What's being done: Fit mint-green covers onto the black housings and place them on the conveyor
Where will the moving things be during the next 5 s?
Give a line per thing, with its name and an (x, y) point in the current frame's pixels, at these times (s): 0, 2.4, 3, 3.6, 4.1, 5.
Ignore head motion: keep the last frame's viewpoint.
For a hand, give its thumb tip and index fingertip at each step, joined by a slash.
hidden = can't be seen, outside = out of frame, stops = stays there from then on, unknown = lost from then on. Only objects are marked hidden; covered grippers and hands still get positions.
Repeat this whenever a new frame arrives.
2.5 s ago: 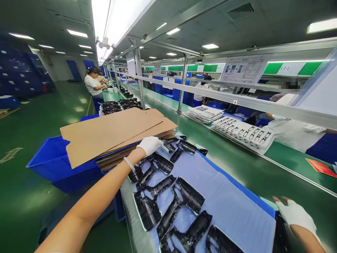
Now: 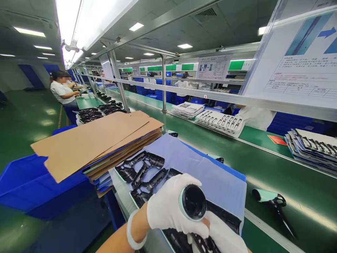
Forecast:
black housing half with mint-green shell: (186, 205) (206, 219) (207, 212) (206, 213) stops
mint-green and black housing half: (198, 202) (216, 211) (215, 207) (215, 210) (217, 212) (213, 213)
left hand: (210, 246)/(200, 187) (217, 237)/(197, 175) (218, 229)/(187, 164) (216, 228)/(195, 172) (216, 228)/(197, 172) (197, 182)/(198, 175)
right hand: (193, 215)/(191, 233) (212, 192)/(211, 180) (214, 189)/(210, 178) (218, 185)/(218, 179) (223, 179)/(227, 178) (230, 195)/(214, 192)

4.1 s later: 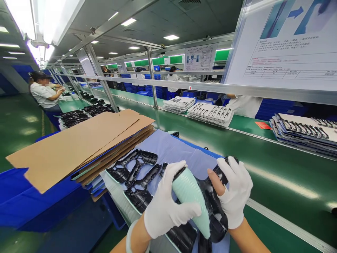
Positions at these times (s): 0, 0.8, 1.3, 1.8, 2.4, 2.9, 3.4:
black housing half with mint-green shell: (194, 202) (192, 203) (251, 161) (249, 165) (243, 178) stops
mint-green and black housing half: (203, 198) (200, 199) (250, 159) (248, 163) (242, 176) stops
left hand: (203, 212)/(185, 163) (184, 173)/(187, 166) (158, 236)/(165, 235) (174, 208)/(183, 203) (199, 196)/(201, 194) (197, 176)/(196, 170) (181, 165)/(183, 160)
right hand: (210, 166)/(213, 165) (217, 181)/(202, 180) (250, 166)/(256, 168) (273, 160)/(246, 156) (225, 209)/(201, 183) (170, 228)/(170, 205) (214, 201)/(200, 193)

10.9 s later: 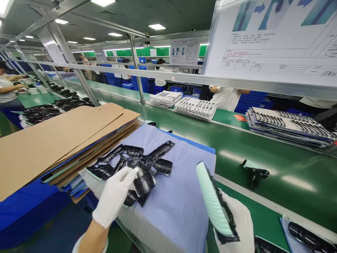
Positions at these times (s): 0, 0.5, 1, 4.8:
black housing half with mint-green shell: (145, 177) (140, 168) (159, 166) (186, 193)
mint-green and black housing half: (216, 204) (221, 173) (167, 176) (192, 185)
left hand: (137, 169)/(136, 178) (143, 164)/(139, 153) (160, 161)/(171, 156) (195, 202)/(176, 156)
right hand: (213, 203)/(213, 210) (210, 192)/(225, 187) (188, 180)/(185, 165) (185, 174)/(181, 170)

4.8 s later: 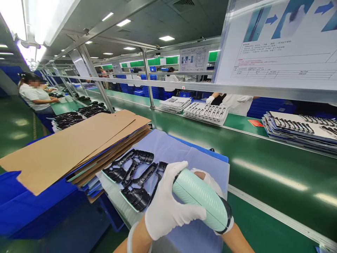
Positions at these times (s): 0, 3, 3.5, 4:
black housing half with mint-green shell: (137, 193) (109, 194) (136, 184) (162, 174)
mint-green and black housing half: (161, 171) (167, 171) (167, 177) (168, 185)
left hand: (208, 215)/(187, 165) (107, 182)/(115, 175) unknown
right hand: (196, 184)/(192, 179) (159, 192)/(158, 182) unknown

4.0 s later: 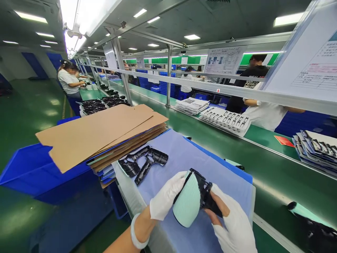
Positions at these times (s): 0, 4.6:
black housing half with mint-green shell: (184, 184) (222, 231)
mint-green and black housing half: (191, 199) (245, 228)
left hand: (189, 178)/(198, 176) (231, 240)/(206, 179)
right hand: (209, 207)/(211, 190) (216, 201)/(211, 196)

